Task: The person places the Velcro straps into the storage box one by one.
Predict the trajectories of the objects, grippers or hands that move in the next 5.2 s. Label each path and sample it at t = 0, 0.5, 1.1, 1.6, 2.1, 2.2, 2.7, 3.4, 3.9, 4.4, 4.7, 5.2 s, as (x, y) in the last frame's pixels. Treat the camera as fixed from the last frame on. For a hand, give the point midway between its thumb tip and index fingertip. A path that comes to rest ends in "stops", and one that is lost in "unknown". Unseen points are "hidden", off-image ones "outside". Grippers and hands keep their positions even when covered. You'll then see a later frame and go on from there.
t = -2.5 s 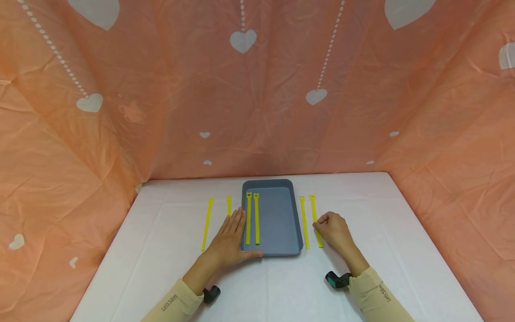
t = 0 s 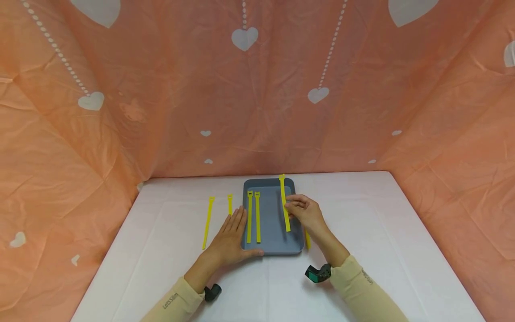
yellow Velcro strap: (285, 203) (275, 206) (268, 210) (265, 215) stops
right hand: (282, 203) (272, 206) (266, 210) (263, 214) (263, 216) (263, 216) (263, 217) (263, 218) (263, 218) (263, 218) (265, 216) (278, 211)

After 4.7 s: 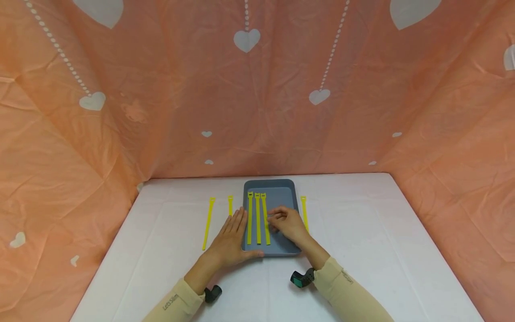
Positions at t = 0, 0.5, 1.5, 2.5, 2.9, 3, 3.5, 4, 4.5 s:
yellow Velcro strap: (306, 221) (306, 221) (306, 221) (308, 222) (311, 222) (312, 222) (312, 220) (317, 218) (315, 213)
right hand: (265, 217) (278, 212) (306, 214) (305, 226) (306, 228) (306, 228) (310, 225) (313, 221) (312, 215)

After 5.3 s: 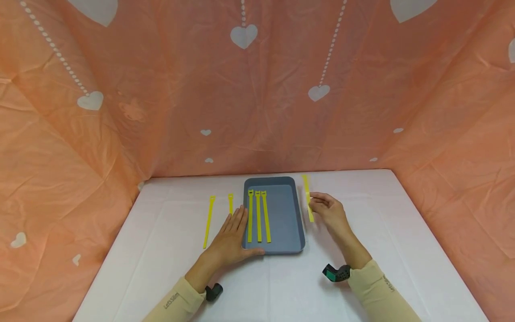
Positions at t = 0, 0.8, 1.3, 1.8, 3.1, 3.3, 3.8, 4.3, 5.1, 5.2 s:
yellow Velcro strap: (309, 199) (284, 204) (277, 211) (273, 213) stops
right hand: (307, 199) (282, 205) (275, 211) (272, 215) (271, 221) (270, 222) (271, 221) (281, 215) (285, 218) (286, 219)

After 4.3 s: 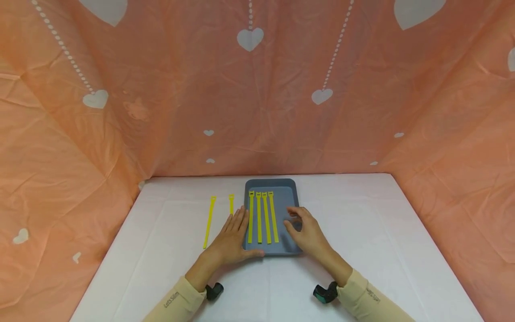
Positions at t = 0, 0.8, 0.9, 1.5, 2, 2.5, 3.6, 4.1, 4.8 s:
yellow Velcro strap: (209, 222) (209, 222) (209, 222) (209, 222) (209, 222) (210, 222) (210, 221) (209, 222) (221, 209)

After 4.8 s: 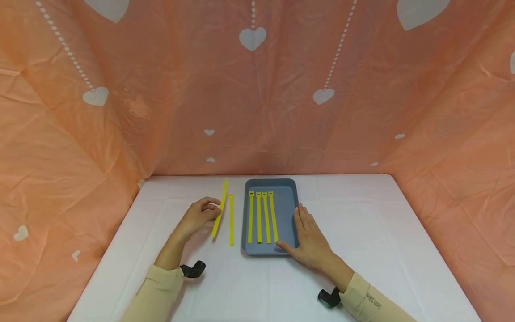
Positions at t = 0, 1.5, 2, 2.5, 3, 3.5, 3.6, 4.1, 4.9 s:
yellow Velcro strap: (221, 208) (269, 204) (278, 207) (283, 210) (283, 212) stops
left hand: (218, 208) (265, 205) (275, 209) (279, 212) stops

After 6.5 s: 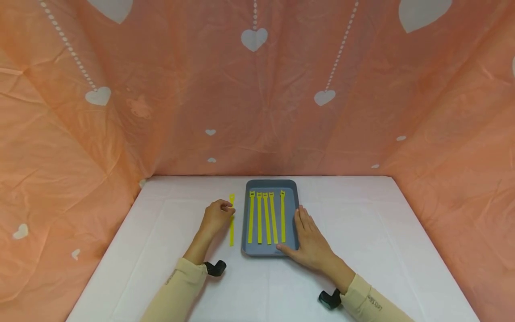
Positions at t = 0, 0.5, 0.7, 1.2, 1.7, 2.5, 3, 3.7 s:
left hand: (230, 208) (226, 213) (226, 216) (228, 220) (227, 221) (225, 223) (225, 222) (221, 217)

